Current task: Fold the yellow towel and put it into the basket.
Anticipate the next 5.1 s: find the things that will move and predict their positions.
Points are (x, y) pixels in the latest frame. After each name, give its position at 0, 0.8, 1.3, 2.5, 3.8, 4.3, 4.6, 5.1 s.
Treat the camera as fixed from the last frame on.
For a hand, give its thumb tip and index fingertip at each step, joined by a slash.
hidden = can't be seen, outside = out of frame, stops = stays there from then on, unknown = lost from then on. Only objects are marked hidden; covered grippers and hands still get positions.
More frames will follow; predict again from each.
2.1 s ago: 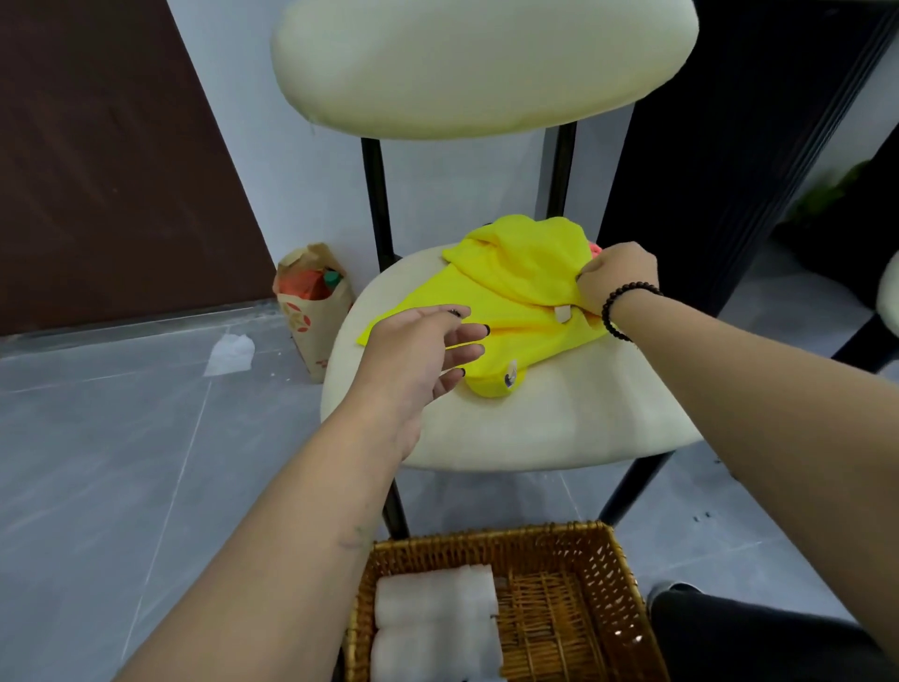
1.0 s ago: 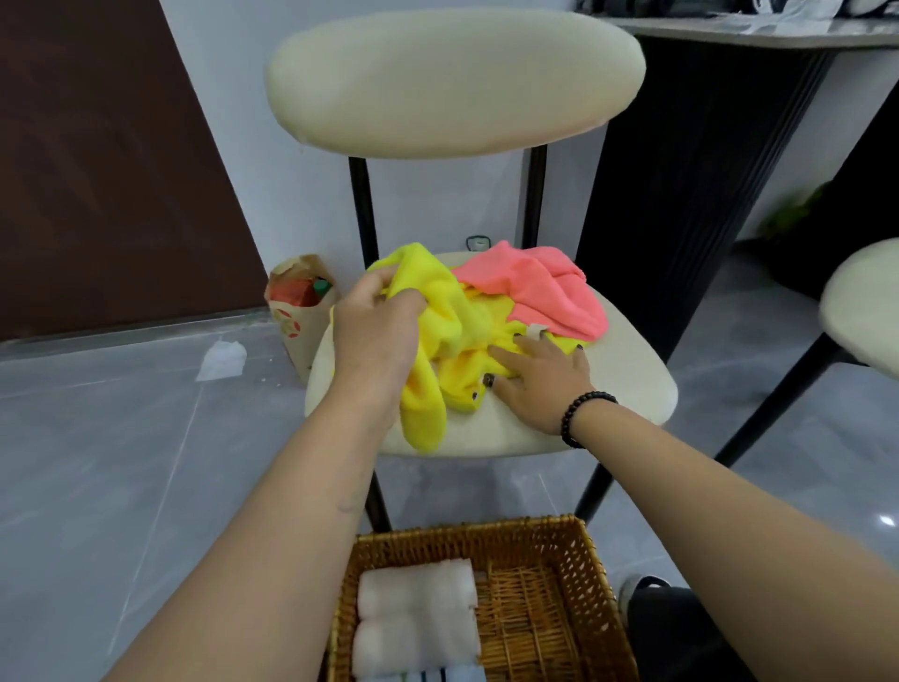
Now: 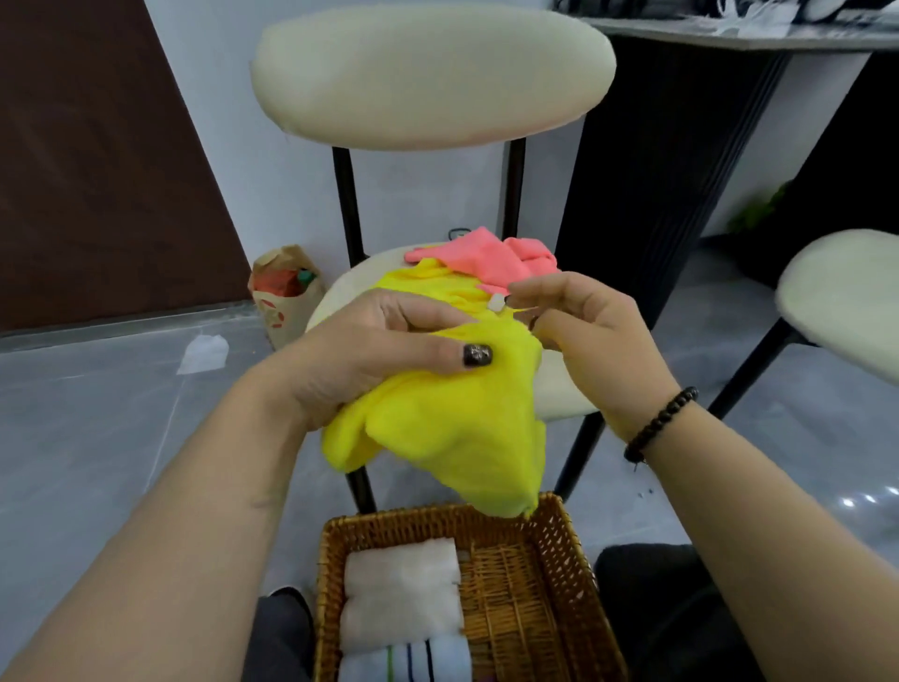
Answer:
yellow towel: (449, 408) (476, 471) (535, 425) (509, 428) (482, 386) (480, 381) (484, 375) (478, 385)
left hand: (492, 387)/(503, 347) (494, 407)/(478, 386) (499, 359)/(477, 367) (417, 388)/(402, 405) (440, 326)/(438, 288) (420, 332)/(399, 299) (475, 372)/(456, 332) (413, 386)/(341, 346)
right hand: (541, 330)/(508, 297) (482, 436)/(466, 413) (563, 336)/(567, 345) (624, 325)/(625, 346) (498, 325)/(470, 292) (519, 320)/(531, 284) (493, 338)/(487, 311) (576, 362)/(615, 328)

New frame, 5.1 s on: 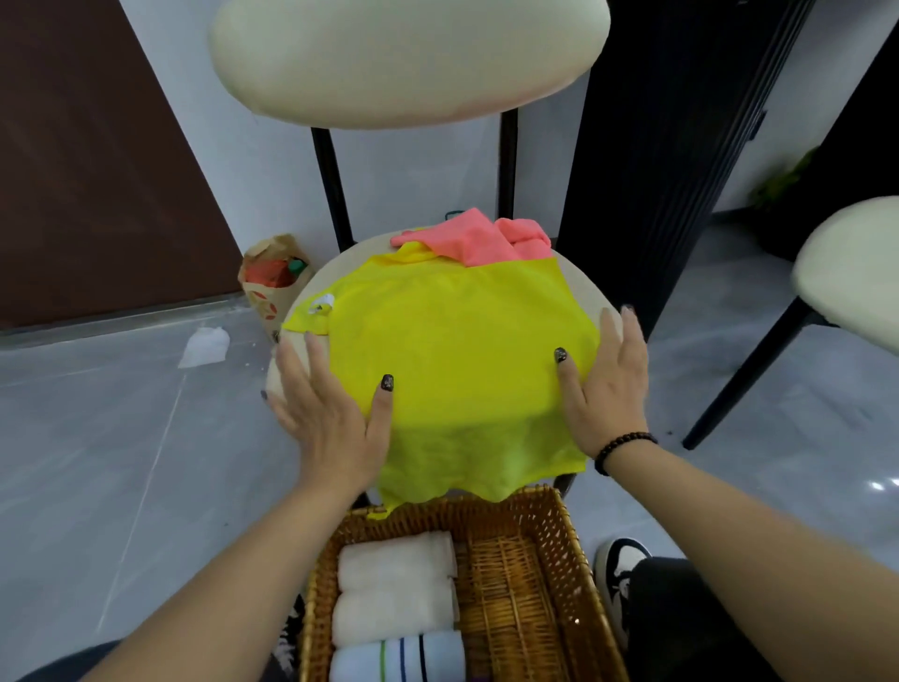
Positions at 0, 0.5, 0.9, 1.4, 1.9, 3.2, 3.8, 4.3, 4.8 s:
yellow towel: (457, 377) (468, 386) (473, 412) (479, 435) (466, 359) (464, 356) (462, 358) (467, 348) (453, 333)
left hand: (386, 380)/(310, 339) (407, 461)/(389, 464) (400, 560)/(384, 537) (333, 507)/(361, 498) (305, 434)/(334, 374) (343, 273)/(340, 283) (352, 291)/(347, 292) (351, 283)/(348, 283) (307, 259)/(300, 250)
right hand: (561, 351)/(607, 312) (578, 421)/(595, 443) (616, 509)/(648, 523) (659, 442)/(664, 450) (663, 405)/(624, 358) (537, 260)/(543, 267) (534, 262)/(540, 269) (544, 249)/(546, 245) (568, 252)/(563, 244)

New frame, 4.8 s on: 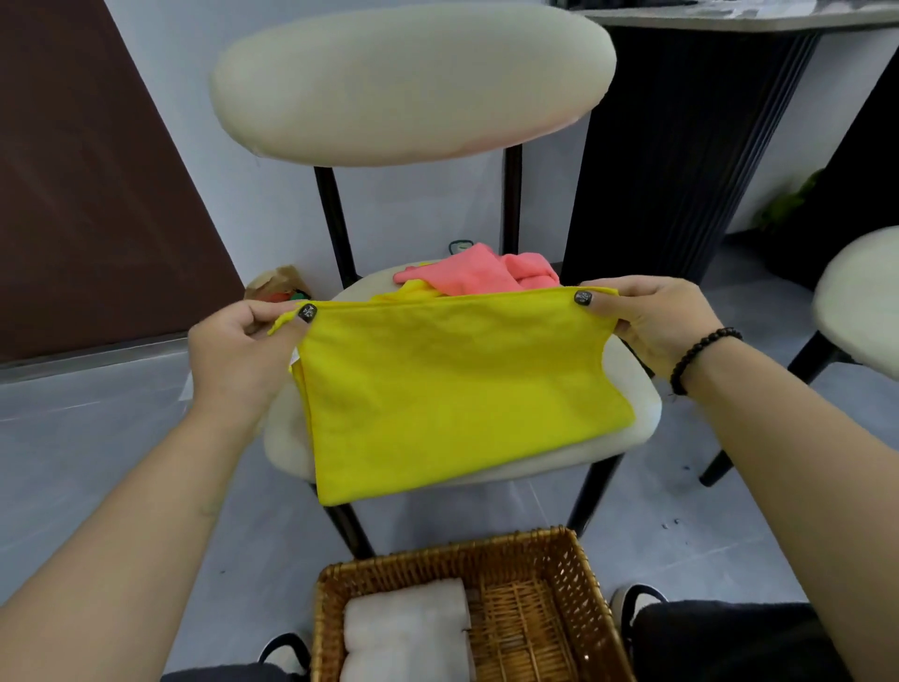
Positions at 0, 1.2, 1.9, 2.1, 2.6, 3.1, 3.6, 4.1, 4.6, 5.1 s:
yellow towel: (461, 387) (473, 438) (483, 426) (483, 415) (484, 421) stops
left hand: (307, 311)/(299, 301) (285, 364)/(283, 354) (326, 360)/(326, 352) (334, 358)/(331, 348) (440, 398)/(442, 357) (412, 405)/(390, 354) (447, 435)/(436, 398) (479, 482)/(467, 420) (387, 458)/(414, 406) (465, 470)/(472, 430)
right hand: (582, 302)/(576, 291) (628, 381)/(657, 368) (594, 333)/(597, 325) (578, 323)/(583, 318) (484, 387)/(454, 351) (519, 385)/(539, 335) (486, 419)/(485, 382) (503, 440)/(497, 405) (558, 418)/(566, 381) (536, 487)/(513, 402)

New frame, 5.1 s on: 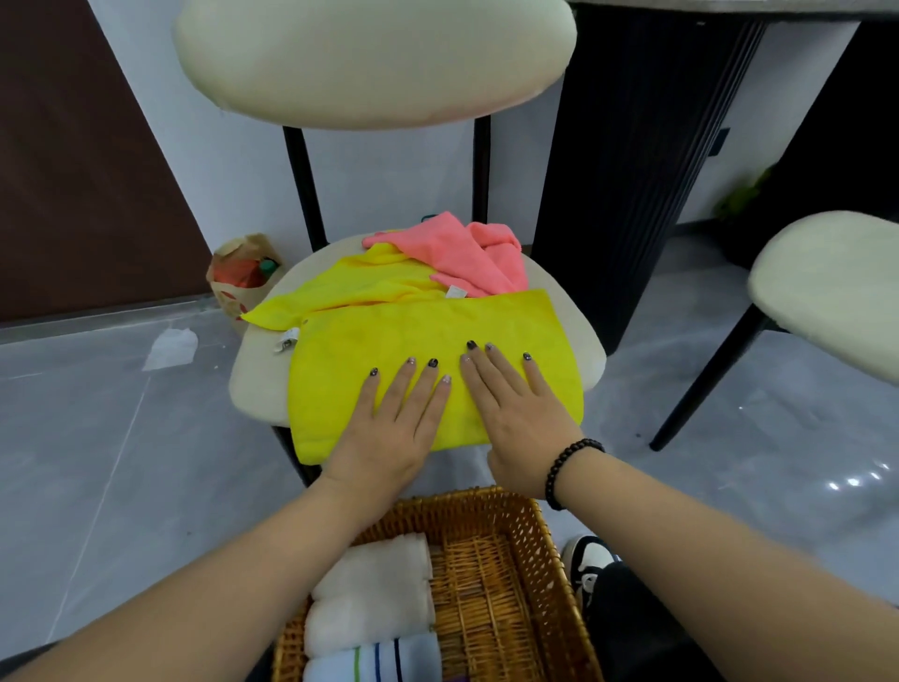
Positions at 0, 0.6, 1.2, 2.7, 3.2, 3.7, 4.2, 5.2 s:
yellow towel: (435, 368) (437, 372) (433, 376) (426, 364) (418, 358) (420, 355) (420, 353) (416, 342)
left hand: (422, 413)/(432, 380) (383, 474)/(416, 393) (369, 451)/(421, 377) (313, 339)/(313, 346) (320, 340)/(311, 345) (311, 331)/(301, 334) (313, 330)/(305, 331) (363, 350)/(341, 305)
right hand: (488, 431)/(469, 351) (470, 412)/(464, 349) (495, 427)/(468, 372) (529, 312)/(552, 334) (519, 310)/(531, 321) (525, 304)/(540, 318) (523, 296)/(543, 305) (432, 342)/(444, 295)

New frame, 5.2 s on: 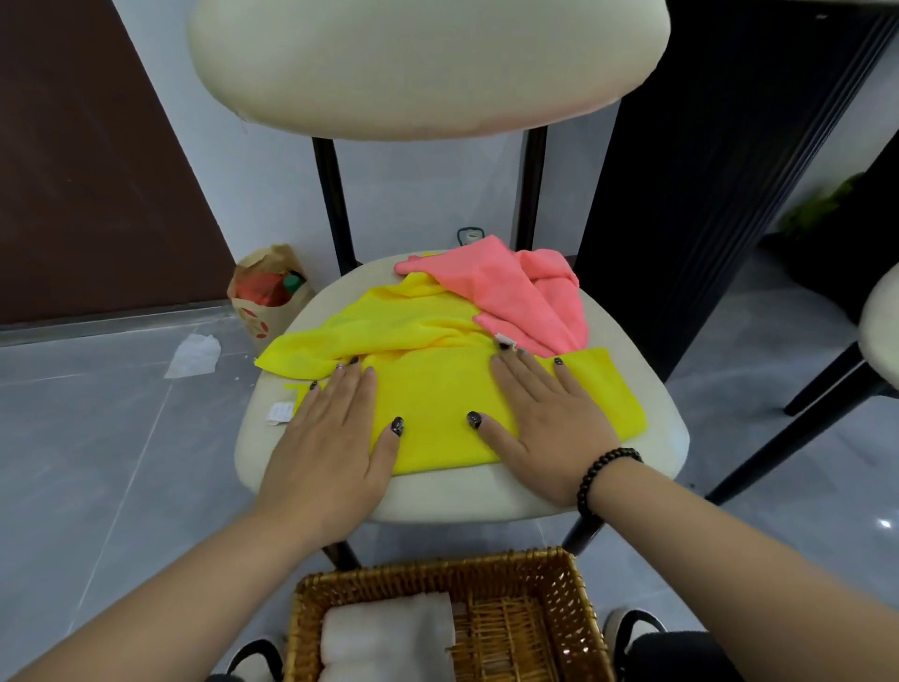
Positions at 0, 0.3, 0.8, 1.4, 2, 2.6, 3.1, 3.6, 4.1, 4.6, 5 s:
yellow towel: (457, 411) (450, 414) (462, 413) (455, 435) (450, 447) (453, 382) (456, 394) (460, 405) (466, 407) (456, 416) (459, 408)
left hand: (392, 428)/(369, 357) (351, 410)/(325, 362) (384, 384)/(380, 352) (363, 419)/(339, 395) (351, 479)/(328, 469) (418, 457)/(415, 463) (431, 455)/(437, 454) (462, 461)/(466, 455) (460, 473)/(470, 447) (430, 550)/(458, 502) (400, 550)/(432, 506)
right hand: (477, 416)/(491, 348) (528, 402)/(552, 338) (568, 390)/(594, 359) (557, 408)/(587, 414) (568, 358)/(567, 347) (449, 252)/(440, 234) (454, 300)/(466, 250) (546, 475)/(545, 506) (519, 486)/(529, 461) (509, 490)/(494, 495) (507, 529)/(491, 499)

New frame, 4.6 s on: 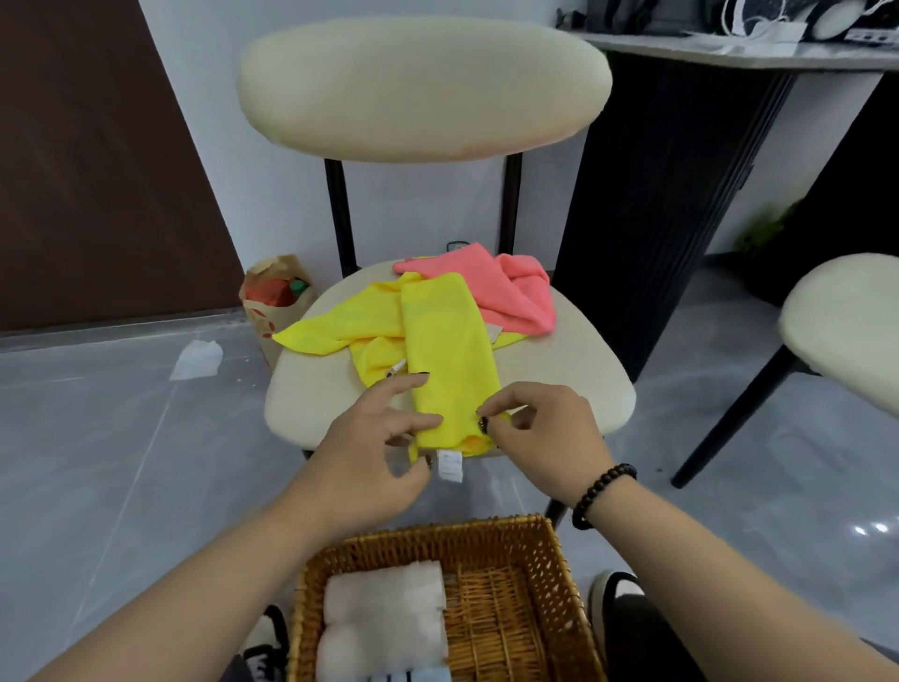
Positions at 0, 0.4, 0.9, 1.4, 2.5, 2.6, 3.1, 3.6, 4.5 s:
left hand: (430, 457)/(451, 426) (403, 480)/(430, 443) (434, 437)/(419, 442) (428, 427)/(436, 416) (431, 427)/(436, 415) (439, 425)/(435, 418) (438, 403)/(417, 430) (437, 402)/(425, 398) (404, 455)/(432, 437)
right hand: (490, 419)/(478, 420) (489, 457)/(477, 436) (486, 428)/(485, 423) (482, 420)/(483, 415) (500, 441)/(491, 420) (499, 433)/(491, 416) (488, 408)/(498, 430) (486, 404)/(492, 405) (489, 458)/(492, 434)

